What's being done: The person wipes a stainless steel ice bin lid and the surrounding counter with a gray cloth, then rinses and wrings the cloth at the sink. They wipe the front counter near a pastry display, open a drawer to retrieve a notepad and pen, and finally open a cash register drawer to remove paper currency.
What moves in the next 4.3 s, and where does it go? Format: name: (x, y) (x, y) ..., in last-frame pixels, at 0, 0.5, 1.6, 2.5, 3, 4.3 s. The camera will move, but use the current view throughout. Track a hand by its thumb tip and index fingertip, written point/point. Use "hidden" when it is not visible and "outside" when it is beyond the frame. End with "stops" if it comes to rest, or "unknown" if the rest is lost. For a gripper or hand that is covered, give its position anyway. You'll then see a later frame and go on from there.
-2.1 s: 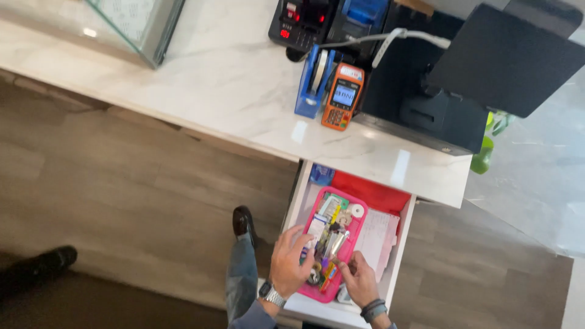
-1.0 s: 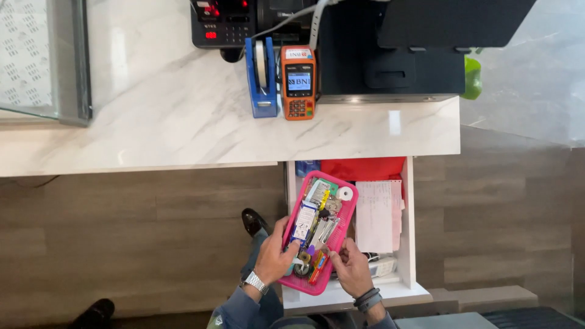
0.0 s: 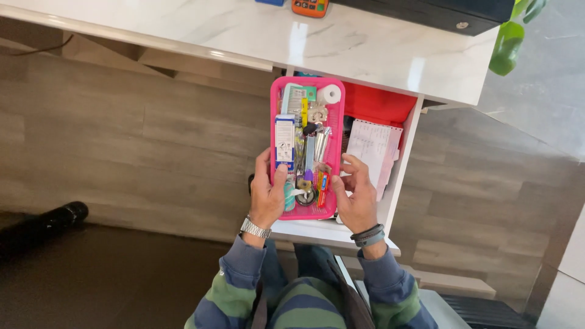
pink plastic tray: (305, 148) (308, 159) (312, 173) (315, 172) (316, 174) (320, 179)
black tape roll: (305, 193) (306, 206) (327, 232) (320, 267) (304, 246) (321, 281)
teal roll: (289, 195) (289, 195) (289, 195) (322, 226) (327, 228) (334, 259)
small orange and yellow packet: (322, 187) (322, 187) (322, 187) (322, 187) (322, 187) (346, 228)
left hand: (283, 166)/(277, 148) (284, 171)/(280, 159) (291, 191)/(286, 177) (291, 193)/(289, 177) (291, 193)/(291, 177) (292, 199)/(292, 183)
right hand: (335, 178)/(344, 158) (307, 203)/(319, 183) (328, 223)/(336, 208) (324, 242)/(333, 206) (324, 223)/(332, 205) (349, 222)/(350, 215)

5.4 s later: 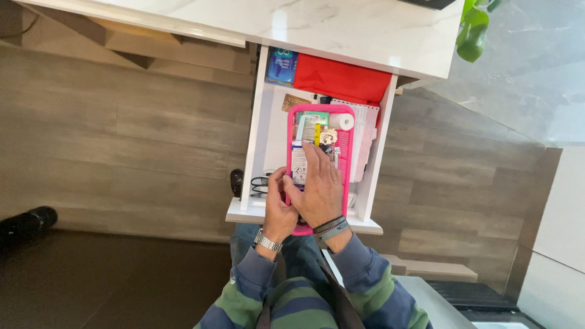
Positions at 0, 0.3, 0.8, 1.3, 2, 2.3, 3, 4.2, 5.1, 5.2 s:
pink plastic tray: (320, 166) (316, 170) (342, 211) (335, 227) (303, 141) (319, 130) (282, 141) (294, 142) stops
blue and white ink box: (299, 163) (314, 160) (344, 197) (306, 130) stops
white envelope with handwriting: (359, 142) (359, 142) (359, 142) (359, 142) (359, 142) (359, 142) (359, 142) (366, 156) (350, 161) (332, 161)
pink perforated paper: (370, 142) (370, 142) (370, 142) (370, 142) (370, 142) (370, 142) (370, 142) (370, 142) (359, 177) (359, 174)
left hand: (306, 193)/(290, 167) (307, 192)/(289, 166) (332, 224)/(326, 196) (323, 234)/(318, 208) (263, 159)/(273, 150) (289, 197)/(287, 178) (294, 218)/(287, 195) (312, 192)/(312, 175) (288, 158)/(284, 157) (276, 161)/(273, 155)
right hand: (289, 178)/(304, 146) (316, 172)/(326, 136) (345, 197)/(363, 176) (377, 202)/(393, 197) (324, 146)/(321, 141) (340, 138)/(336, 131) (294, 154)/(300, 146) (330, 176)/(366, 161) (358, 191)/(361, 191) (358, 191)/(362, 187)

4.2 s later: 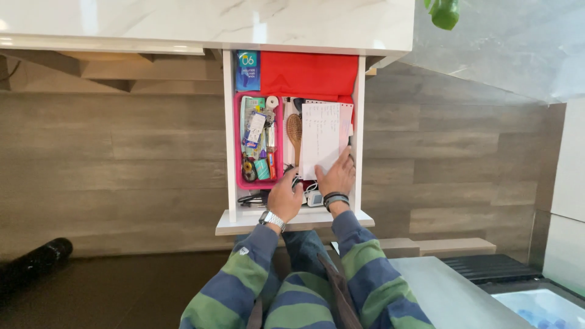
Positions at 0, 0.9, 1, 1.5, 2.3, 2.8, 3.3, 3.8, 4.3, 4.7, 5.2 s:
white envelope with handwriting: (320, 141) (316, 147) (299, 150) (260, 191) (255, 210) (230, 207) (233, 205) (214, 190) (231, 161) (245, 149) (242, 153)
pink perforated paper: (346, 128) (337, 163) (336, 160) (331, 169) (278, 196) (251, 191) (257, 184) (241, 175) (249, 150) (251, 145) (254, 155)
white tissue: hidden hidden hidden hidden (340, 164) (340, 164) (347, 156) (344, 188) (332, 185) (335, 196) (315, 148)
left hand: (300, 184)/(298, 168) (269, 155)/(266, 155) (258, 160)/(254, 154) (246, 178)/(258, 177) (248, 182)/(253, 185) (232, 193)/(237, 191) (233, 193)/(239, 194) (227, 195)/(234, 196) (199, 182)/(208, 185) (229, 164)/(237, 167) (229, 171)/(237, 174)
right hand: (317, 166)/(350, 146) (347, 177)/(350, 176) (347, 177)/(351, 172) (342, 189)/(354, 181) (301, 213)/(294, 203) (350, 157)/(354, 144) (372, 151)/(368, 144) (351, 183)/(353, 174) (336, 196)/(331, 189) (328, 203)/(335, 187) (300, 166)/(317, 145)

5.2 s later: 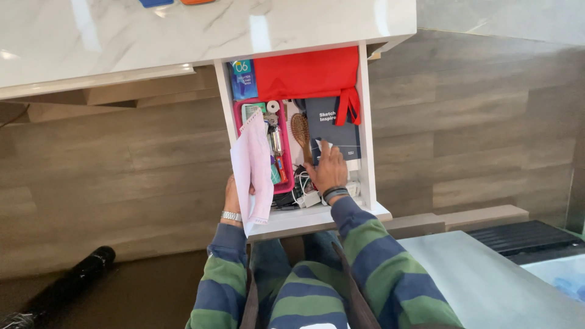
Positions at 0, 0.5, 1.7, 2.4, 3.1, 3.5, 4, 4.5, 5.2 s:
white envelope with handwriting: (241, 181) (244, 192) (251, 202) (247, 204) (238, 203) (241, 203) (252, 196) (282, 170) (274, 171)
pink perforated paper: (259, 166) (260, 176) (265, 179) (259, 188) (250, 186) (253, 184) (265, 176) (285, 149) (288, 146)
white tissue: (321, 145) hidden (316, 144) (356, 105) (364, 135) (314, 148) (324, 179) (346, 173) (351, 167)
dark blue sketchbook: (333, 126) (333, 120) (321, 131) (326, 147) stops
folded red fabric bag: (307, 74) (307, 74) (307, 74) (324, 94) (337, 107) (331, 95) stops
white remote control: (351, 191) (351, 191) (351, 191) (351, 191) (351, 191) (351, 191) (347, 187) (343, 183) (350, 178)
left hand: (239, 177)/(248, 178) (242, 183)/(250, 183) (249, 193)/(255, 193) (243, 197)/(249, 195) (244, 209)/(245, 205) (242, 201)/(248, 201) (249, 182)/(256, 182) (263, 157)/(257, 153) (265, 165)/(260, 165)
right hand: (308, 164)/(323, 142) (348, 147)/(347, 124) (310, 155)/(317, 133) (349, 106)/(346, 95) (363, 131)/(357, 121) (312, 157)/(308, 140) (321, 200)/(322, 179) (339, 186)/(346, 169) (343, 175)/(349, 163)

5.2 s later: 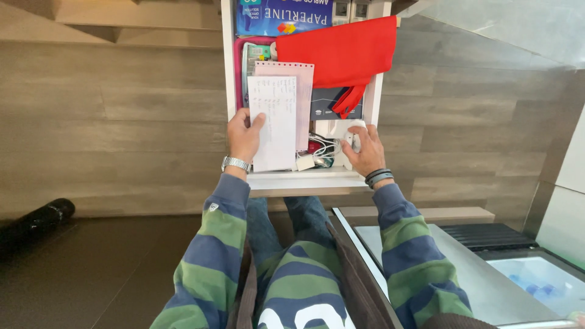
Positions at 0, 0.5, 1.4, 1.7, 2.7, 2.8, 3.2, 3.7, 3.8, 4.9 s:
white envelope with handwriting: (273, 123) (283, 113) (276, 88) (276, 88) (276, 88) (276, 88) (276, 88) (277, 91) (274, 92) (297, 67)
pink perforated paper: (292, 96) (303, 98) (301, 71) (301, 71) (301, 71) (301, 71) (301, 71) (301, 75) (300, 76) (279, 36)
white tissue: (355, 133) (350, 136) (365, 109) (345, 82) (391, 89) (396, 92) (416, 105) (338, 135) (339, 133) (313, 26)
white remote control: (351, 144) (346, 147) (358, 124) (345, 107) (370, 112) (375, 113) (395, 123) (343, 152) (342, 151) (327, 137)
left hand: (263, 115)/(258, 115) (272, 104)/(265, 103) (320, 153)/(323, 148) (324, 151)/(329, 147) (348, 161)/(347, 165) (348, 162)/(346, 165) (333, 162)/(332, 160) (265, 108)/(257, 106) (272, 96)/(252, 95) (277, 79)/(279, 91)
right hand: (342, 142)/(351, 130) (347, 150)/(345, 137) (345, 119)/(360, 106) (330, 80)/(352, 74) (374, 92)/(383, 88) (383, 93)/(391, 89) (401, 107)/(411, 100) (327, 153)/(336, 140) (322, 153)/(332, 139) (310, 41)/(314, 34)

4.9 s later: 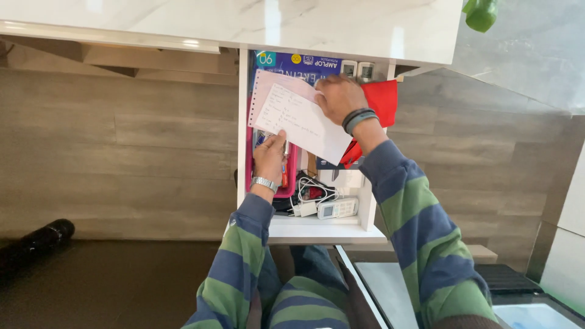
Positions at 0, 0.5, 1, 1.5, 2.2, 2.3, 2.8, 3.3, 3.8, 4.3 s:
white envelope with handwriting: (303, 123) (295, 129) (290, 135) (288, 137) (293, 169) (288, 164) (269, 155) (267, 150) stops
pink perforated paper: (288, 91) (284, 89) (287, 82) (296, 80) (304, 79) stops
white tissue: (320, 84) (309, 91) (297, 99) (323, 71) (337, 179) (337, 180) (337, 187) (337, 192) (341, 194) hidden
white drawer: (311, 146) (311, 146) (311, 146) (311, 146) (311, 146) (311, 146) (311, 146) (311, 146) (311, 146) (315, 102)
left hand: (284, 132)/(285, 143) (276, 139)/(278, 152) (269, 146)/(271, 158) (266, 149)/(269, 160) (276, 155)/(274, 167) (270, 151)/(269, 161) (249, 143)/(245, 150) (294, 201)/(286, 207) (307, 250)/(298, 251) (318, 170)/(310, 160)
right hand: (317, 98)/(321, 91) (306, 75)/(315, 61) (295, 112)/(293, 102) (308, 96)/(315, 71) (352, 159)/(345, 166) (345, 170)/(342, 190) (324, 166)/(320, 170) (329, 199)/(333, 185) (333, 189)/(338, 195) (331, 167)/(338, 146)

